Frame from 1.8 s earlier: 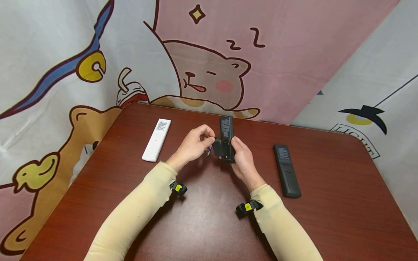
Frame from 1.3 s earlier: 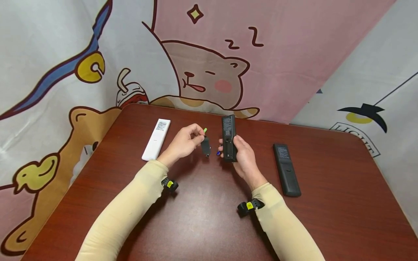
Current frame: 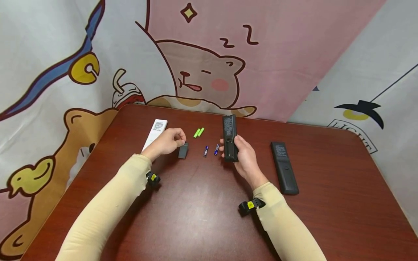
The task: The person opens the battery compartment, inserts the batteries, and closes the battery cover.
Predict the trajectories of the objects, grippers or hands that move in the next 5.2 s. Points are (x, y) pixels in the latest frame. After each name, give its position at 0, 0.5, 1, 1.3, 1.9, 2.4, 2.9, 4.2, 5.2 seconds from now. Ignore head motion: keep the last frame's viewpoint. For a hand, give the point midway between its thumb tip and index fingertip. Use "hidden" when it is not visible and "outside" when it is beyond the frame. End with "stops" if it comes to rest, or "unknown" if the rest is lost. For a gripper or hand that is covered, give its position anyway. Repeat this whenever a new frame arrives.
left hand: (188, 142) (184, 143) (181, 143) (181, 143) (182, 141) (186, 139) (193, 132) (203, 130) (198, 133)

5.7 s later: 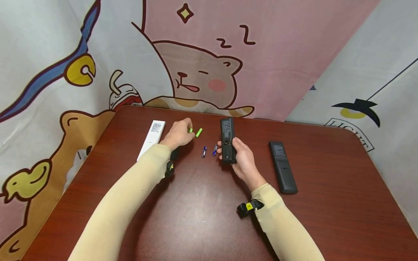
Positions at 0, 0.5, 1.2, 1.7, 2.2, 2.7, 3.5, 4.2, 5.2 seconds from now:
green battery: (191, 130) (194, 130) (202, 131) (205, 134) (211, 137) (217, 141) (222, 151) stops
left hand: (197, 131) (199, 131) (207, 132) (211, 136) (216, 138) (222, 140) (226, 145) (227, 146) (229, 148)

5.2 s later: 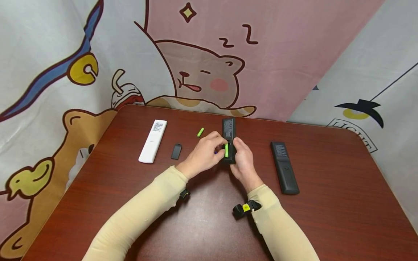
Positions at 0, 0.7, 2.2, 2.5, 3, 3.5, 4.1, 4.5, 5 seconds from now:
left hand: (231, 147) (232, 145) (221, 138) (216, 136) (211, 135) (208, 135) stops

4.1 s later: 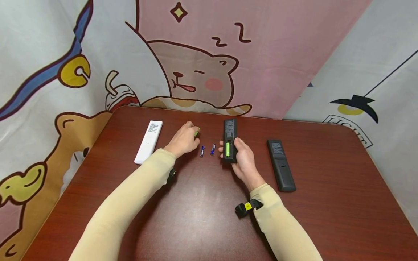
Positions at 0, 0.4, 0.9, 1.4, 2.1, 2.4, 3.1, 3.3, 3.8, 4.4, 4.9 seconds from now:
green battery: (197, 134) (197, 134) (197, 135) (197, 135) (196, 135) (197, 135) (206, 138) (208, 139) (215, 141) (223, 144) (226, 144)
left hand: (203, 135) (203, 135) (203, 137) (199, 139) (198, 139) (199, 140) (207, 143) (210, 144) (217, 146) (225, 150) (229, 150)

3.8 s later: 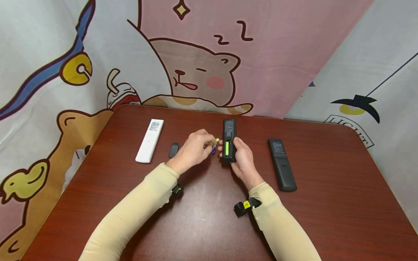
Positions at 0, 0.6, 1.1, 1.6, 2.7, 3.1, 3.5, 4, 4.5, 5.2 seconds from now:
green battery: (217, 140) (225, 143) (227, 143) (229, 144) (228, 147) (228, 146) (228, 146) (227, 146) (227, 146) (230, 147)
left hand: (218, 145) (227, 148) (231, 149) (233, 149) (232, 151) (233, 150) (233, 150) (231, 150) (230, 150) (217, 146)

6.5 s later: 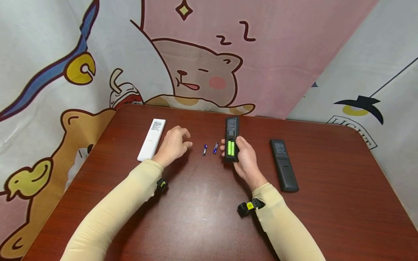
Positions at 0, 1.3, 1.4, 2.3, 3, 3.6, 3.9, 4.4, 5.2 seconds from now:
black battery cover: hidden hidden hidden (179, 139) (182, 138) (187, 137) (190, 137) (197, 139) (209, 144)
left hand: (195, 141) (184, 143) (184, 143) (186, 140) (191, 139) (196, 138) (200, 137) (207, 137) (218, 137)

